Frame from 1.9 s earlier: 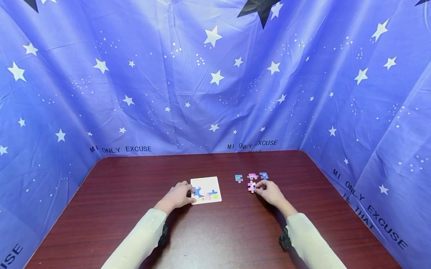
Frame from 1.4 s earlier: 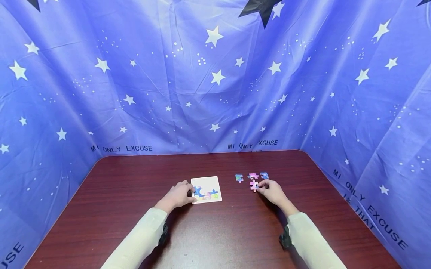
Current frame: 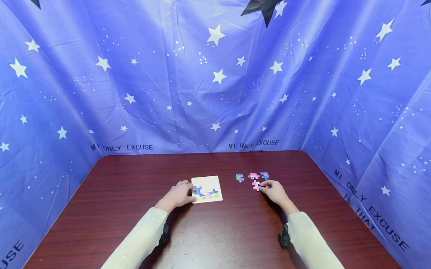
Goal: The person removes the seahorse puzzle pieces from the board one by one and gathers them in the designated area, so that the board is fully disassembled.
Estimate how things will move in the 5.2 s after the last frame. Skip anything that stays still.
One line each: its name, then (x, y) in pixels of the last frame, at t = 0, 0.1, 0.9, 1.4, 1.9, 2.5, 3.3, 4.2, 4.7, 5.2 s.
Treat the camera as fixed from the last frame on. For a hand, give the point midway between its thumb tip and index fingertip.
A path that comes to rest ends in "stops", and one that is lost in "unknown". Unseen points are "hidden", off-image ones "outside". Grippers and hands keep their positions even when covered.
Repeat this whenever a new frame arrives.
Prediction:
right hand: (264, 189) (264, 189) (264, 188) (264, 188) (264, 188) (263, 188) (260, 187) (250, 184) (244, 185) (239, 184)

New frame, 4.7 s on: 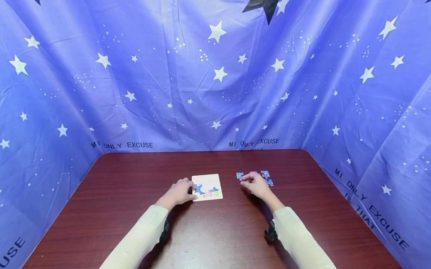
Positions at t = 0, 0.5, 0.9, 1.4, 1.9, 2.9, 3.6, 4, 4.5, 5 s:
right hand: (245, 183) (239, 182) (234, 181) (228, 182) (222, 183) (210, 187) (205, 188) stops

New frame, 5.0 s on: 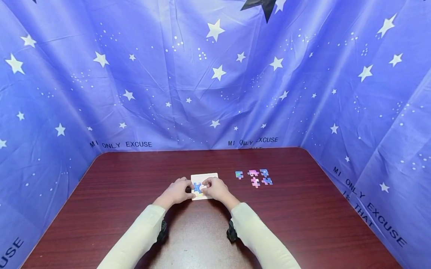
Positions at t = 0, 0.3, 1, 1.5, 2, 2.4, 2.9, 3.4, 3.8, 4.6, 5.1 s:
blue and white puzzle piece: (197, 186) (198, 185) (198, 185) (198, 185) (198, 186) (198, 185) (198, 184) (200, 184) (203, 184) (208, 183) (214, 184)
right hand: (204, 189) (205, 188) (205, 186) (205, 186) (205, 185) (205, 185) (206, 186) (208, 185) (210, 184) (217, 184) (221, 184)

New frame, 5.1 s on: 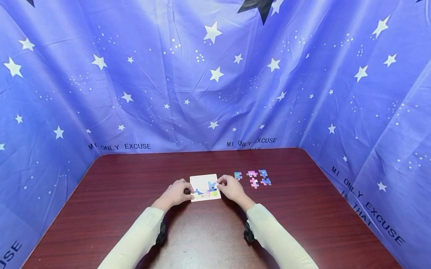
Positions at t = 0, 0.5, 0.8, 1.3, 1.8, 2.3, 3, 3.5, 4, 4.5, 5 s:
blue and white puzzle piece: (213, 185) (217, 184) (219, 184) (223, 185) (227, 185) (231, 186) (236, 186) (238, 185) stops
right hand: (220, 185) (225, 186) (227, 186) (231, 186) (234, 186) (239, 187) (243, 187) (246, 186) stops

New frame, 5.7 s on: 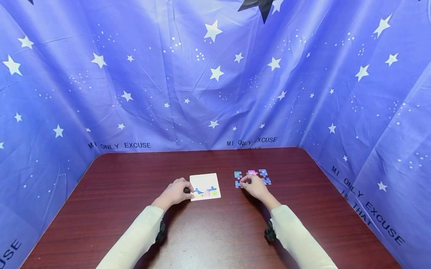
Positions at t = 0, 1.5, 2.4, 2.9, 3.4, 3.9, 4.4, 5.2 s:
right hand: (244, 184) (224, 190) (218, 194) stops

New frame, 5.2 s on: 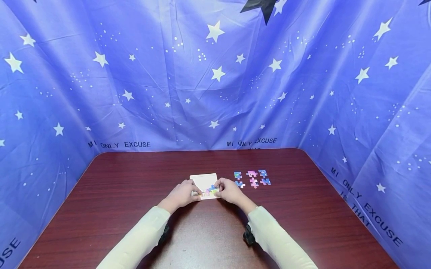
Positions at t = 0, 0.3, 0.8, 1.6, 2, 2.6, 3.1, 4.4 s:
blue and yellow puzzle piece: (213, 189) (212, 189) (212, 188) (215, 189) (218, 188) (224, 187) (230, 187) (245, 188)
right hand: (218, 192) (218, 190) (217, 190) (220, 187) (223, 187) (229, 187) (234, 187) (250, 187)

